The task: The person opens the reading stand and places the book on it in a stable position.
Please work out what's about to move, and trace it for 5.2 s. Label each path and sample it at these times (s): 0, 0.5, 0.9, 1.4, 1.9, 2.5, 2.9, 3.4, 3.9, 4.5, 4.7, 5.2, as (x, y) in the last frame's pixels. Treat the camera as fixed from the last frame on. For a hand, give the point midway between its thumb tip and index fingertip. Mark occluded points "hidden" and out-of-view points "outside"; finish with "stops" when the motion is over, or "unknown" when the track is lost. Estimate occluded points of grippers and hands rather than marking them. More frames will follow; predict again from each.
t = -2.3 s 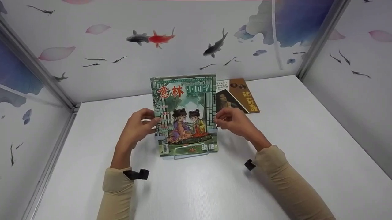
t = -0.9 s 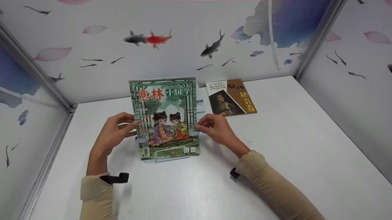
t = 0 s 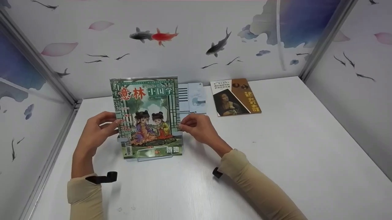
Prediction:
green illustrated magazine: (148, 118) (139, 118) stops
light blue reading stand: (153, 149) (144, 149) (144, 150) (145, 154) stops
light blue reading stand: (188, 100) (188, 100) (188, 100) (188, 100) (183, 102) (199, 106) (208, 117) (211, 120) (212, 122) stops
left hand: (124, 119) (116, 119) (115, 120) (100, 104) (170, 114) (196, 135) (202, 144) (204, 146) (203, 147) (202, 147) (203, 148) (202, 150)
right hand: (183, 127) (175, 127) (174, 125) (182, 122) (191, 129) (211, 134) (222, 143) (221, 144) (223, 144) (223, 146) stops

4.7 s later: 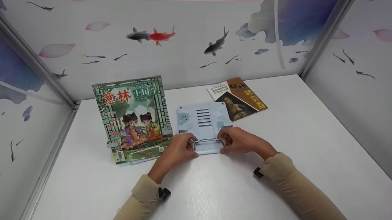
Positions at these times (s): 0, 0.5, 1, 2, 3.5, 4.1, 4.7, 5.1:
light blue reading stand: (204, 126) (204, 126) (204, 127) (205, 127) (205, 127) (206, 125) (208, 118) (209, 117)
left hand: (201, 149) (200, 151) (201, 151) (199, 135) (199, 124) (198, 121) (186, 114) (186, 117)
right hand: (222, 146) (222, 148) (223, 149) (223, 135) (232, 122) (233, 121) (235, 115) (238, 112)

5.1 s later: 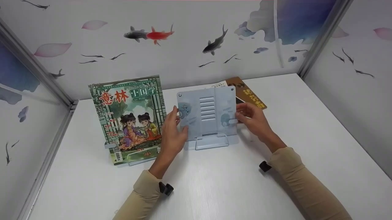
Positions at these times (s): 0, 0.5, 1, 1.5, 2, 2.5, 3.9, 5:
light blue reading stand: (208, 117) (207, 116) (206, 115) (206, 116) (206, 116) (207, 118) (202, 129) (203, 132)
left hand: (185, 117) (186, 116) (185, 115) (184, 115) (183, 115) (182, 113) (190, 99) (208, 107)
right hand: (237, 112) (238, 111) (236, 111) (237, 112) (236, 112) (238, 109) (220, 146) (211, 149)

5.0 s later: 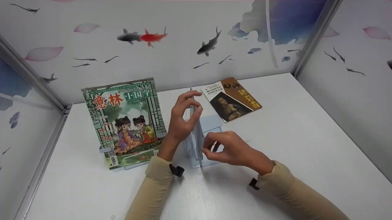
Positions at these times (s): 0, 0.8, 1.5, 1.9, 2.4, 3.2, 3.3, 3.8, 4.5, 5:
light blue reading stand: (198, 133) (198, 133) (209, 132) (209, 132) (212, 133) (209, 129) (209, 129) (206, 123) (203, 116) (204, 115)
left hand: (203, 108) (202, 109) (219, 110) (219, 110) (218, 109) (200, 112) (199, 112) (191, 116) (187, 124) (189, 126)
right hand: (207, 150) (219, 143) (218, 139) (218, 140) (218, 140) (213, 140) (214, 139) (222, 133) (232, 121) (232, 115)

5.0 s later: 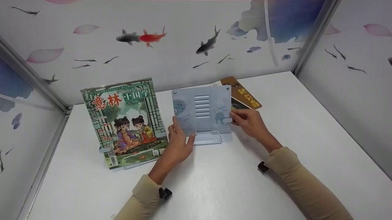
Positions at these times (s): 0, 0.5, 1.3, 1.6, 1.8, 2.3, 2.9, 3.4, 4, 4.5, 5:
light blue reading stand: (203, 114) (200, 113) (194, 113) stops
brown and white art book: (238, 95) (238, 95) (238, 95) (232, 97) (231, 99) (238, 112) (246, 120) (247, 121) (250, 118) (240, 108) (219, 94)
left hand: (188, 126) (189, 125) (246, 134) (252, 127) (252, 126) (253, 128) (249, 124) (243, 120) (245, 121) (237, 113) (218, 103)
right hand: (232, 114) (231, 114) (249, 112) (251, 114) (253, 117) (269, 133) (280, 124) (281, 127) (279, 128) (272, 119) (260, 105)

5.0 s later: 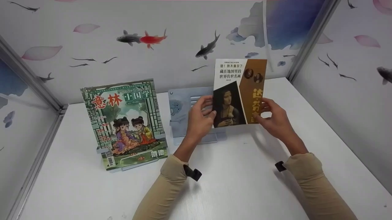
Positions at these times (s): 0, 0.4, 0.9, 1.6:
brown and white art book: (239, 92) (220, 88) (203, 86) (198, 88)
left hand: (218, 105) (199, 105) (182, 102) (177, 103)
right hand: (258, 108) (245, 102) (232, 98) (226, 101)

